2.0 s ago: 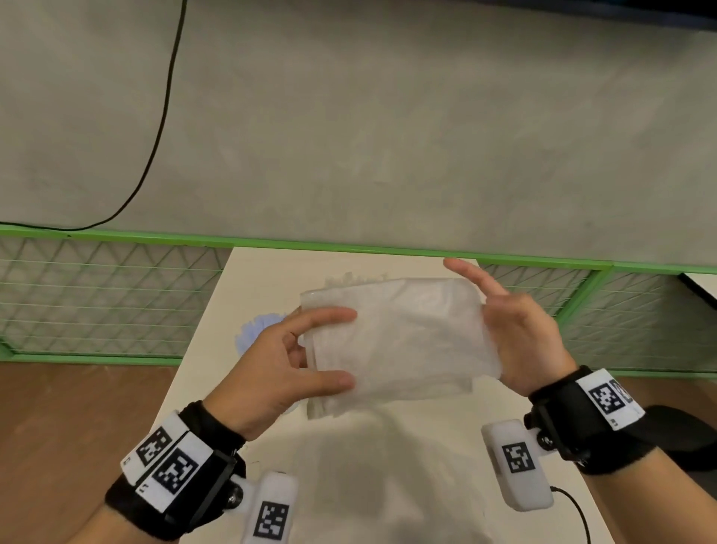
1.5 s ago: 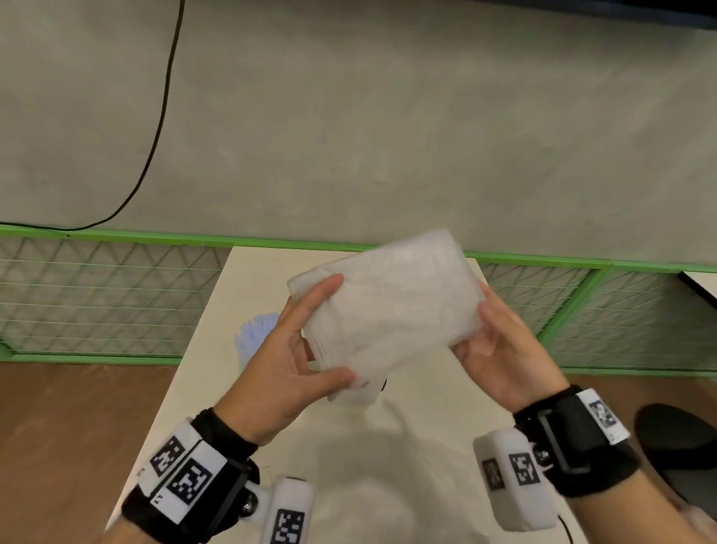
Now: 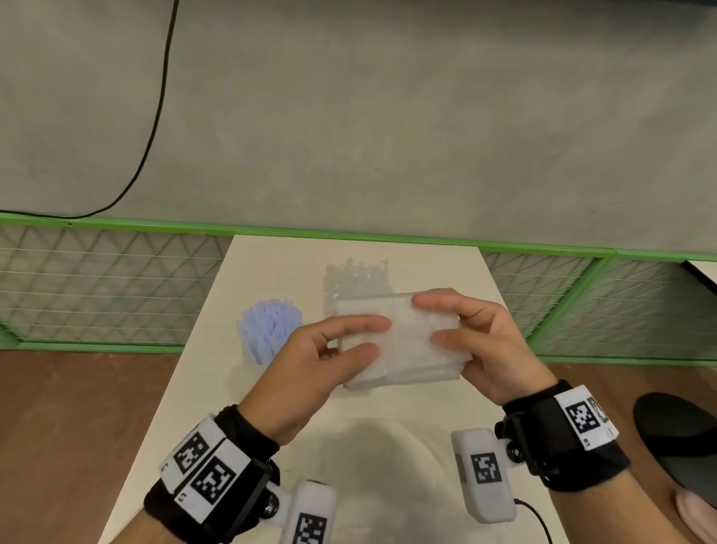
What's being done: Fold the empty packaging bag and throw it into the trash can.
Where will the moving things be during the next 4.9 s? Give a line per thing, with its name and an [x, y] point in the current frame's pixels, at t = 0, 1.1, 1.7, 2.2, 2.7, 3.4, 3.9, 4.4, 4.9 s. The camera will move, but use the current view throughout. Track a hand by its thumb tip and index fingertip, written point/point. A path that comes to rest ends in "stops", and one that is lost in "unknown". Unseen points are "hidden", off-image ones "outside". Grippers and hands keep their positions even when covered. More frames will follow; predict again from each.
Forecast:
small folded translucent plastic bag: [398, 340] [310, 384] [271, 420] [306, 378] [290, 341] [341, 424] [336, 372] [322, 342] [306, 361]
large translucent plastic bag: [375, 488] [375, 488] [324, 497] [314, 495] [298, 477] [404, 446] [400, 426] [437, 419] [437, 382]
left hand: [375, 353]/[390, 328] [305, 411]/[319, 370] [287, 442]/[278, 407] [316, 367]/[323, 367] [285, 323]/[303, 319] [352, 417]/[365, 410] [336, 351]/[354, 341] [325, 350]/[338, 347] [318, 371]/[335, 347]
right hand: [432, 340]/[415, 311] [379, 398]/[382, 391] [375, 421]/[363, 415] [426, 330]/[425, 364] [436, 306]/[430, 322] [494, 255]/[485, 276] [431, 378]/[424, 368] [443, 354]/[446, 350] [492, 326]/[494, 322]

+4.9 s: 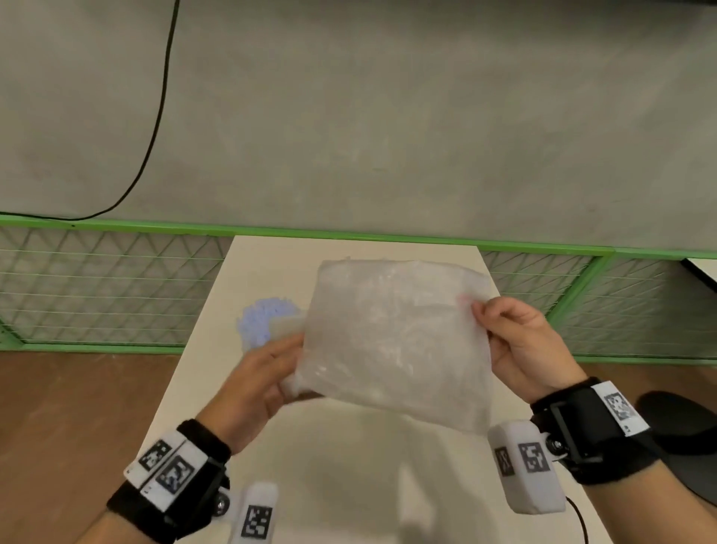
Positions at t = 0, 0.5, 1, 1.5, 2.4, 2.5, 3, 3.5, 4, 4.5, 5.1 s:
small folded translucent plastic bag: [303, 353] [358, 359] [356, 362] [362, 354] [372, 340] [360, 339] [338, 333] [340, 337] [358, 345] [350, 330] [331, 318]
large translucent plastic bag: [398, 340] [409, 310] [402, 332] [395, 333] [388, 360] [385, 380] [368, 393] [391, 375] [391, 353] [403, 382] [388, 362]
left hand: [313, 362]/[331, 341] [357, 360]/[356, 367] [309, 294]/[359, 332] [367, 373]/[372, 336] [340, 378]/[366, 333] [336, 374]/[375, 329] [317, 377]/[358, 325] [332, 379]/[342, 353] [337, 349]/[355, 346] [334, 363]/[339, 367] [331, 393]/[291, 362]
right hand: [484, 319]/[487, 315] [472, 326]/[470, 259] [465, 365]/[465, 269] [418, 373]/[454, 264] [409, 334]/[412, 268] [407, 343]/[398, 311] [393, 382]/[395, 333] [431, 359]/[416, 339] [434, 347]/[420, 331] [462, 350]/[456, 346] [441, 366]/[416, 319]

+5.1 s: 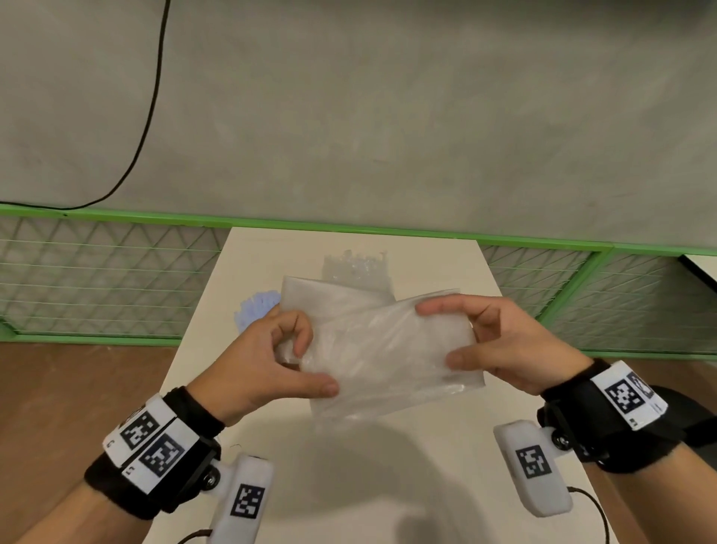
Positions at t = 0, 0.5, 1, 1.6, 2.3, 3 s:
small folded translucent plastic bag: [334, 314] [371, 392] [390, 365] [390, 390] [381, 373] [372, 352]
large translucent plastic bag: [392, 359] [386, 375] [405, 323] [395, 379] [383, 371] [375, 349]
left hand: [334, 390]/[293, 358] [380, 378]/[384, 374] [401, 348]/[394, 347] [373, 350]/[383, 376] [372, 380]/[381, 340] [375, 359]/[365, 295]
right hand: [445, 363]/[420, 315] [440, 350]/[399, 282] [404, 337]/[394, 325] [405, 348]/[372, 329] [407, 358]/[363, 337] [399, 307]/[400, 319]

